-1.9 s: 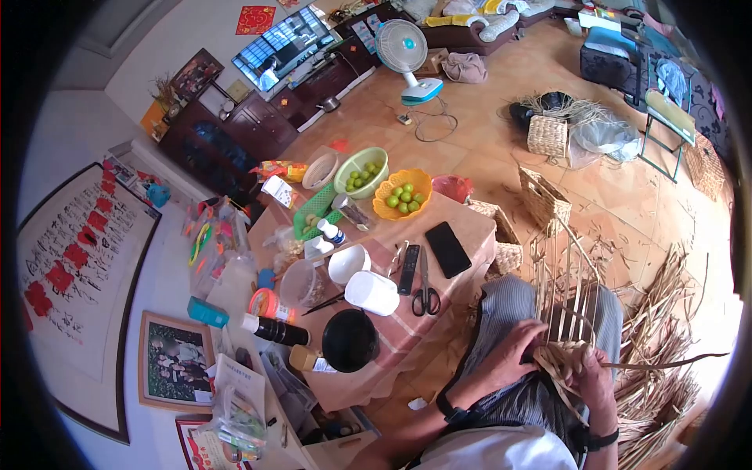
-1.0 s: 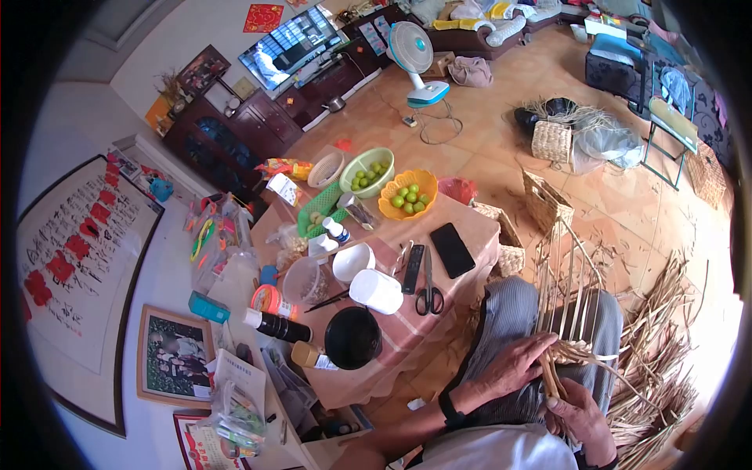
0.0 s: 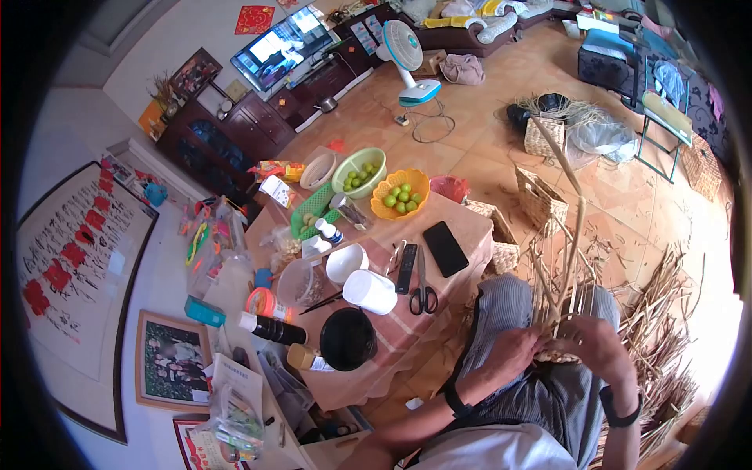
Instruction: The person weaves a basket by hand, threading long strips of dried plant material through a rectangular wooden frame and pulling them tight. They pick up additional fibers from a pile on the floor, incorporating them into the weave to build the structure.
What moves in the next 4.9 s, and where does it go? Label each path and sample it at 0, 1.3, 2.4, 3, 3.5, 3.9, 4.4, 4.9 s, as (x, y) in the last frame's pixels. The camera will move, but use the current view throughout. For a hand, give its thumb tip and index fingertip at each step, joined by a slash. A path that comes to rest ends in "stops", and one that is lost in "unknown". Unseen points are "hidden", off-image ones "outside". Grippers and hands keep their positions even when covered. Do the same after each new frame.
dried weaving strands: (573, 247) (574, 251) (578, 329) (608, 338) (567, 335) (571, 367) hidden hidden
left hand: (544, 339)/(542, 330) (538, 356)/(542, 339) (548, 366)/(552, 335) (551, 341)/(544, 335) (553, 338)/(543, 337) (548, 338)/(546, 332) (538, 337)/(551, 321) (549, 346)/(555, 336)
right hand: (560, 348)/(565, 333) (557, 308)/(561, 307) (568, 354)/(570, 346) (601, 343)/(593, 348) (566, 343)/(570, 326) (559, 348)/(564, 337) (558, 354)/(562, 345) (560, 359)/(570, 351)

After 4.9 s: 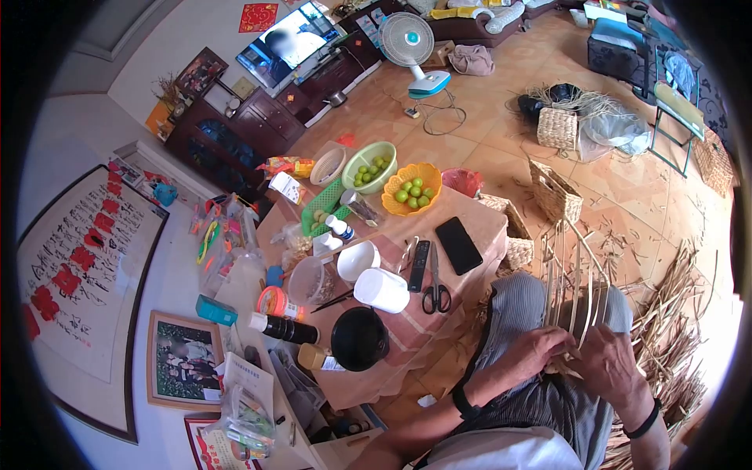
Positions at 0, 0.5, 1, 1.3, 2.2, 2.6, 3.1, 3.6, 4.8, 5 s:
partly woven basket frame: (576, 301) (578, 310) (573, 307) (573, 301) (577, 301) (575, 297) (574, 293) (571, 294) (567, 315) (568, 316)
dried weaving strands: hidden hidden (597, 349) (601, 347) (643, 273) (625, 289) (553, 260) (564, 280) (576, 334) (585, 385)
left hand: (563, 350)/(569, 339) (556, 345)/(568, 342) (561, 342)/(568, 336) (558, 342)/(565, 336) (564, 344)/(559, 340) (564, 340)/(558, 338) (562, 350)/(560, 345) (568, 354)/(563, 354) (564, 351)/(553, 356) (563, 357)/(554, 359)
right hand: (574, 364)/(584, 356) (594, 362)/(604, 356) (552, 385)/(575, 363) (552, 358)/(563, 344) (572, 335)/(588, 339) (579, 316)/(580, 320) (576, 321)/(580, 313) (579, 329)/(580, 308) (578, 358)/(585, 343) (587, 354)/(587, 352)

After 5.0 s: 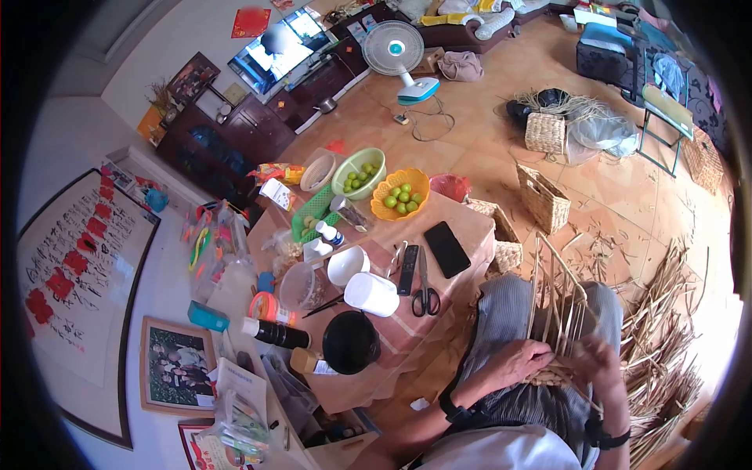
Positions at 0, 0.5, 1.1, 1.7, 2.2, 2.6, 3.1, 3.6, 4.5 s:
long dried plant strip: hidden hidden hidden hidden hidden hidden hidden (632, 354) (625, 369)
dried weaving strands: (576, 382) (592, 357) hidden hidden (643, 382) (623, 388) (583, 393) stops
left hand: (553, 355)/(544, 358) (558, 352)/(546, 356) (557, 336)/(549, 353) (548, 347)/(548, 344) (546, 341)/(546, 341) (548, 354)/(549, 353) (504, 321)/(506, 315) (505, 317)/(504, 311) (514, 319)/(513, 315)
right hand: (576, 351)/(576, 349) (639, 339)/(629, 342) (570, 356)/(574, 342) (567, 351)/(571, 344) (577, 362)/(578, 357) (578, 369)/(579, 366) (621, 388)/(621, 388) (623, 369)/(628, 362) (606, 399)/(613, 385)

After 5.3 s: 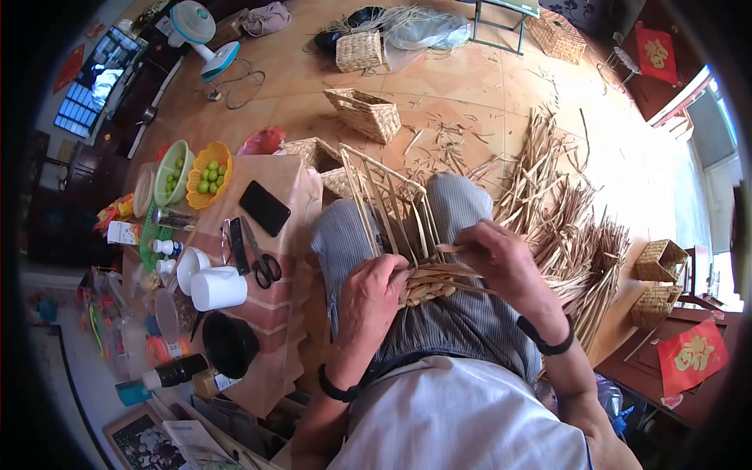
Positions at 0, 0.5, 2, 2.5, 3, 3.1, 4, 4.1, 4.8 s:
long dried plant strip: (452, 248) (508, 261) (441, 260) (445, 258) (459, 245) (459, 245) hidden hidden hidden
dried weaving strands: (452, 273) hidden (455, 287) (460, 286) (453, 283) (441, 291) (456, 256) (458, 251) (456, 206)
left hand: (405, 274)/(401, 264) (400, 267)/(399, 256) (414, 267)/(416, 254) (412, 268)/(417, 255) (412, 270)/(415, 259) (413, 268)/(415, 258) (428, 278)/(418, 266) (425, 277)/(415, 267) (417, 267)/(409, 259)
right hand: (462, 255)/(463, 244) (419, 263)/(419, 261) (461, 265)/(462, 252) (465, 261)/(471, 248) (451, 299)/(462, 284) (449, 313)/(457, 299) (440, 259)/(459, 248) (444, 254)/(461, 242) (427, 227)/(430, 227)

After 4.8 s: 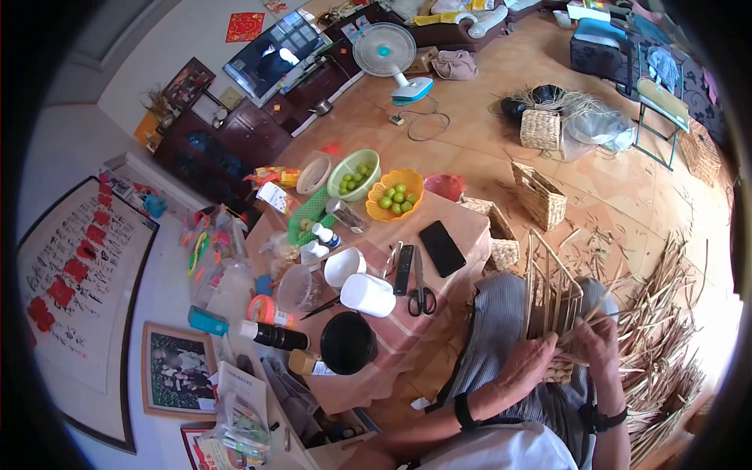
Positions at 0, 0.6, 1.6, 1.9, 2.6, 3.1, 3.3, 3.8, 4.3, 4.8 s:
partly woven basket frame: (552, 308) (555, 307) (553, 309) (552, 308) (548, 307) (536, 316) (547, 310) (547, 310) (553, 306) (547, 303)
dried weaving strands: (593, 311) (595, 254) (549, 280) (563, 308) (575, 327) (579, 338) (591, 352) (576, 371) (578, 367) (617, 334)
left hand: (553, 350)/(550, 342) (548, 385)/(550, 349) (547, 381)/(554, 354) (549, 378)/(552, 353) (545, 377)/(540, 354) (533, 380)/(529, 357) (545, 374)/(548, 349) (537, 337)/(547, 329) (558, 377)/(567, 349) (558, 365)/(557, 354)
right hand: (578, 321)/(579, 322) (567, 315)/(571, 318) (573, 335)/(582, 326) (584, 354)/(597, 345) (583, 340)/(581, 352) (617, 355)/(598, 363) (657, 333)/(645, 334) (590, 387)/(587, 368) (583, 380)/(571, 380) (668, 324)/(654, 327)

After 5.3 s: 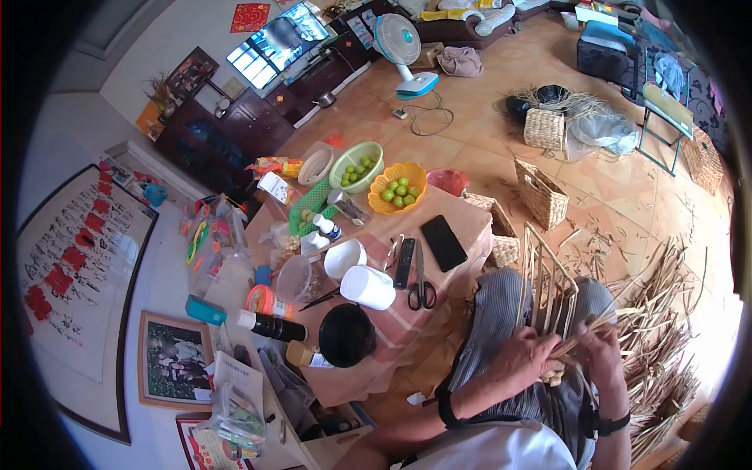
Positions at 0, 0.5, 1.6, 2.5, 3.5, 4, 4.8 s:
partly woven basket frame: (550, 303) (549, 304) (544, 311) (561, 297) (564, 300) (559, 300) (565, 289)
dried weaving strands: (593, 323) (607, 301) (565, 316) (550, 307) (530, 389) (543, 389) (522, 257)
left hand: (556, 367)/(557, 342) (547, 379)/(548, 347) (536, 394)/(542, 366) (522, 333)/(511, 334) (512, 354)/(521, 328) (515, 352)/(516, 329) (520, 331)/(514, 336)
right hand: (580, 326)/(580, 332) (568, 326)/(570, 328) (570, 330)/(565, 328) (561, 327)/(558, 328) (548, 396)/(546, 399) (555, 377)/(564, 375) (531, 347)/(543, 322)

